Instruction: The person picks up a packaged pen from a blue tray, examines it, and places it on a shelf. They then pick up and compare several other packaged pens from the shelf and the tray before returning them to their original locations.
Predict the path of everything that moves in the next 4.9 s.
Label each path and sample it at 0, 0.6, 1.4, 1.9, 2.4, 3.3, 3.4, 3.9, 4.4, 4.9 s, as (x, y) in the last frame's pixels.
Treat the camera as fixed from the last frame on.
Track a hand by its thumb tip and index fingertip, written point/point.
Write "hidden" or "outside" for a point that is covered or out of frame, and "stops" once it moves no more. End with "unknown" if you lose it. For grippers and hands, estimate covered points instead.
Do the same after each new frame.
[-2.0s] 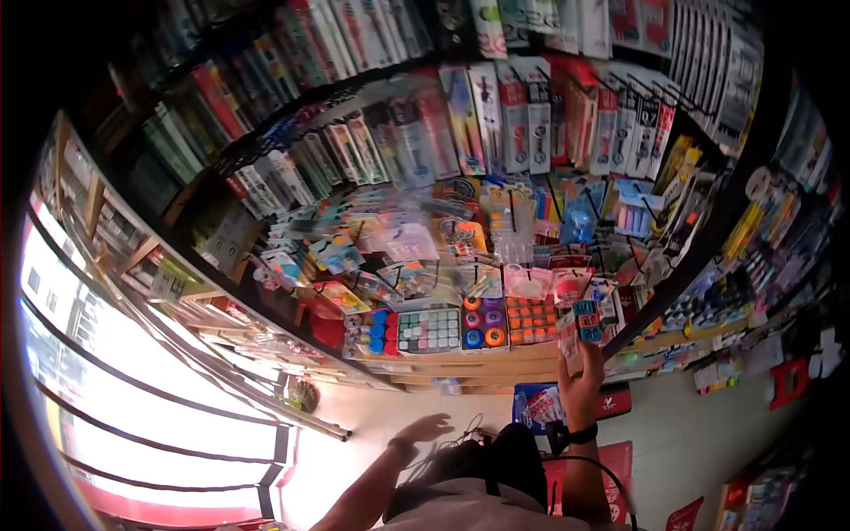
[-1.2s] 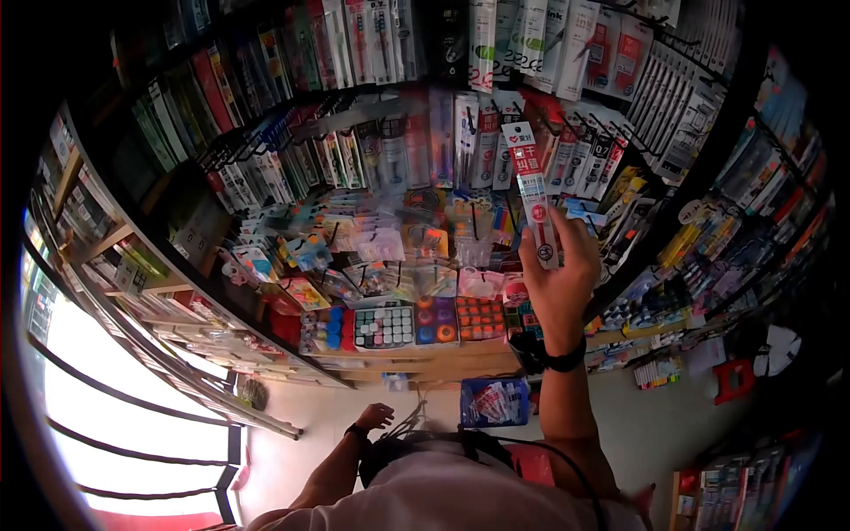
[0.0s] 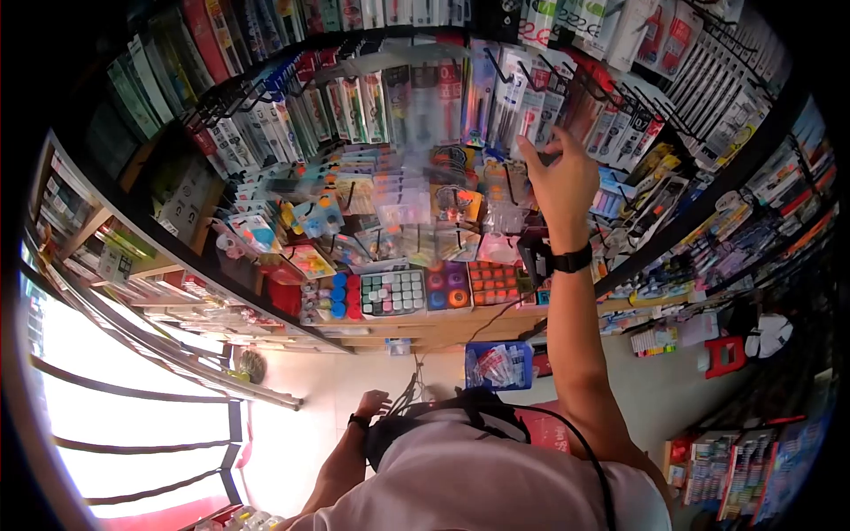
white and red pen refill pack: hidden hidden hidden hidden (512, 361) (563, 356) (559, 354) (585, 338) (603, 328) (573, 315)
red 0.5 pen refill pack: hidden hidden hidden hidden (502, 367) (549, 353) (547, 344) (573, 331) (581, 322) (563, 313)
left hand: (386, 390)/(388, 391) (404, 386)/(407, 389) (428, 444)/(427, 432) (447, 453)/(443, 441) (443, 445)/(442, 432) (553, 362)/(558, 349) (548, 362)/(552, 350) (572, 340)/(580, 328) (582, 326)/(587, 322) (564, 320)/(571, 318)
right hand: (523, 140)/(552, 131) (601, 370)/(612, 372) (510, 402)/(517, 395) (497, 373)/(496, 368) (512, 376)/(516, 367) (551, 369)/(566, 346) (552, 369)/(564, 349) (580, 358)/(581, 350) (595, 348)/(595, 336) (575, 336)/(579, 322)

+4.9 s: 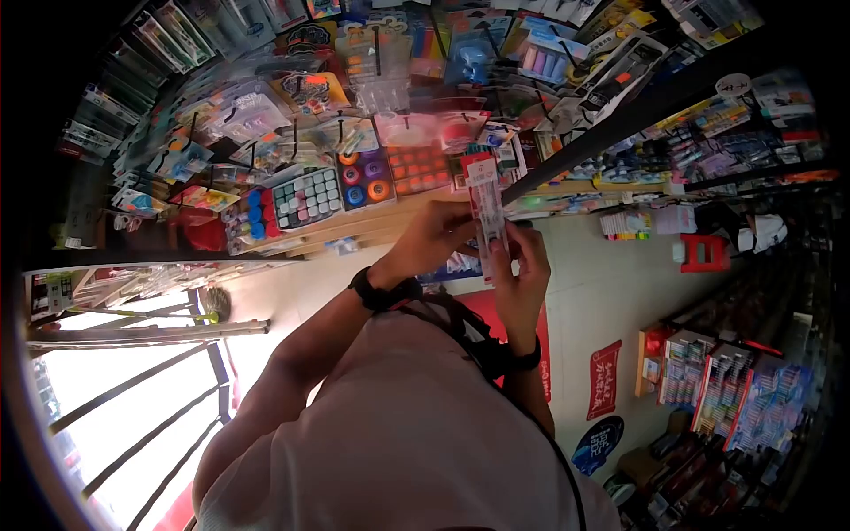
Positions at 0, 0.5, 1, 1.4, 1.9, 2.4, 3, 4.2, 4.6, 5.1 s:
white and red pen refill pack: (490, 216) (490, 217) (489, 218) (494, 224) (468, 25) outside outside stops
red 0.5 pen refill pack: (479, 212) (476, 215) (478, 211) (472, 221) (399, 241) (365, 242) (346, 237) (595, 41) (563, 33) (635, 49)
left hand: (481, 222)/(494, 217) (475, 225)/(488, 221) (481, 235)/(491, 232) (484, 240)/(492, 226) (401, 235)/(407, 224) (363, 239)/(370, 229) (351, 238)/(356, 231) (401, 228)/(404, 207) (401, 229)/(403, 209) (390, 229)/(394, 212)
right hand: (499, 242)/(505, 222) (487, 240)/(500, 237) (489, 257)/(496, 250) (494, 257)/(506, 250) (468, 78)/(468, 77) (434, 38)/(434, 34) outside (565, 108)/(544, 109) (541, 109)/(522, 110) (598, 97)/(578, 98)

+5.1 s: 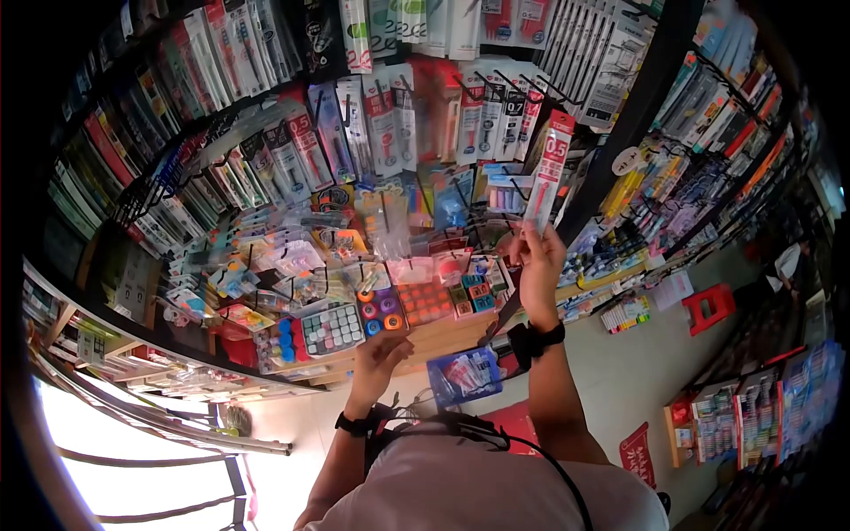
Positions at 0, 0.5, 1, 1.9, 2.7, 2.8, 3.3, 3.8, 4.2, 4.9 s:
red 0.5 pen refill pack: (549, 173) (557, 204) (566, 183) (406, 222) (329, 194) (328, 193) (302, 200) (309, 171) (312, 153) (310, 148)
left hand: (404, 344)/(407, 331) (406, 341)/(406, 333) (401, 342)/(403, 331) (395, 346)/(397, 335) (363, 357)/(365, 346) (362, 357)/(365, 346) (355, 359)/(358, 349) (344, 361)/(349, 352) (341, 362)/(346, 353) (341, 354)/(354, 349)
right hand: (531, 220)/(519, 225) (539, 221)/(527, 223) (524, 229)/(512, 222) (417, 276)/(406, 279) (337, 249)/(340, 271) (335, 247)/(336, 270) (293, 258)/(287, 286) (296, 208)/(290, 236) (298, 184)/(292, 205) (320, 257)/(340, 219)

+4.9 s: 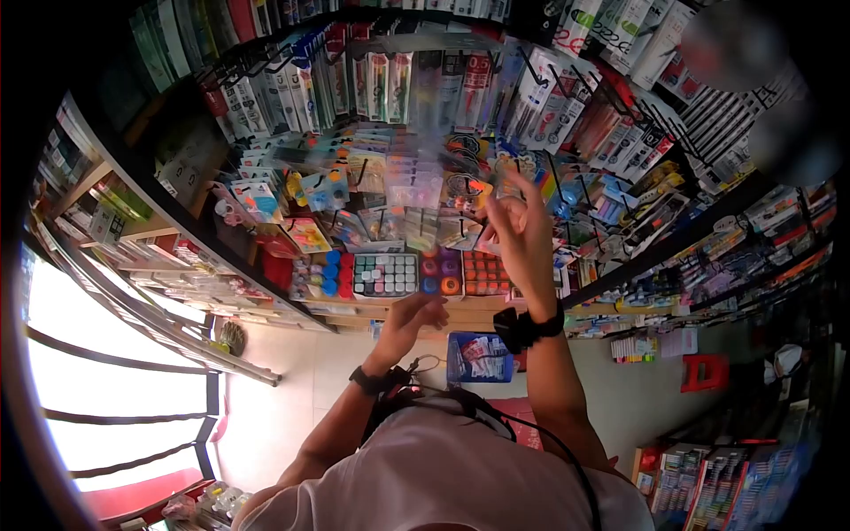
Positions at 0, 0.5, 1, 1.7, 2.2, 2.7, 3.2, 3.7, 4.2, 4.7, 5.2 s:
red 0.5 pen refill pack: hidden hidden hidden hidden hidden (470, 358) (492, 350) (540, 366) (525, 347) (502, 304) (465, 295)
red 0.5 pen refill pack: hidden hidden hidden hidden hidden (469, 360) (492, 353) (543, 370) (532, 349) (538, 300) (522, 301)
left hand: (432, 303)/(444, 301) (483, 328)/(507, 343) (516, 352)/(541, 363) (531, 348)/(529, 354) (491, 362)/(489, 369) (463, 349)/(460, 348) (487, 355)/(481, 356) (532, 352)/(535, 349) (498, 313)/(510, 305) (499, 309)/(506, 297) (459, 271)/(479, 294)
right hand: (486, 200)/(504, 172) (479, 354)/(496, 304) (538, 371)/(560, 337) (554, 396)/(563, 407) (505, 393)/(509, 399) (474, 407)/(477, 410) (509, 410)/(513, 411) (529, 382)/(536, 352) (524, 347)/(516, 349) (529, 303)/(525, 303) (529, 297)/(512, 292)

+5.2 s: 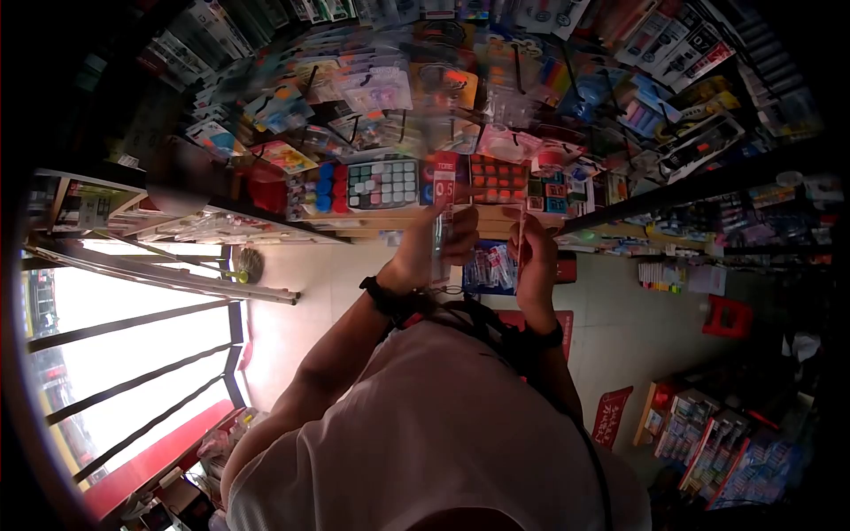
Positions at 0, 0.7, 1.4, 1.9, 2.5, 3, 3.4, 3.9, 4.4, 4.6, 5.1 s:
red 0.5 pen refill pack: (442, 216) (465, 226) (462, 82) (437, 7) outside outside outside stops
red 0.5 pen refill pack: (522, 223) (477, 226) (469, 81) (443, 6) outside outside outside stops
left hand: (438, 185)/(463, 214) (471, 210)/(496, 208) (434, 183)/(447, 147) (419, 211)/(426, 188) (421, 215)/(426, 197) (417, 224)/(420, 201) (425, 224)/(431, 209) (478, 254)/(503, 259) (548, 323)/(547, 325) (536, 312)/(529, 320) (491, 279)/(489, 279)
right hand: (534, 218)/(512, 210) (474, 235)/(475, 230) (475, 77)/(468, 86) (448, 4)/(447, 32) outside/(447, 9) outside outside (476, 270)/(488, 221) (529, 330)/(545, 307) (532, 340)/(545, 330) (498, 366)/(505, 364)

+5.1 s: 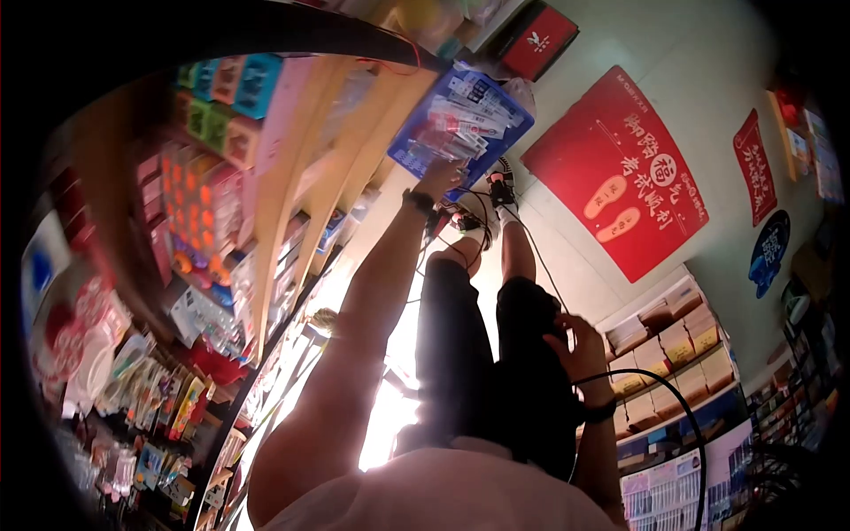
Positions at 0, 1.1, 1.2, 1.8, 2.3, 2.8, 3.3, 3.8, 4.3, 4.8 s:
bunch of red 0.5 pen refill packs: hidden (433, 148) (433, 149) (458, 257) outside outside outside outside stops
left hand: (460, 161)/(461, 160) (444, 148)/(442, 149) (443, 152)/(441, 150) (481, 292)/(484, 270) outside outside outside outside outside outside
right hand: (547, 334)/(560, 313) (549, 344)/(557, 333) (546, 346)/(553, 334) (535, 414)/(552, 399) outside outside outside outside outside outside

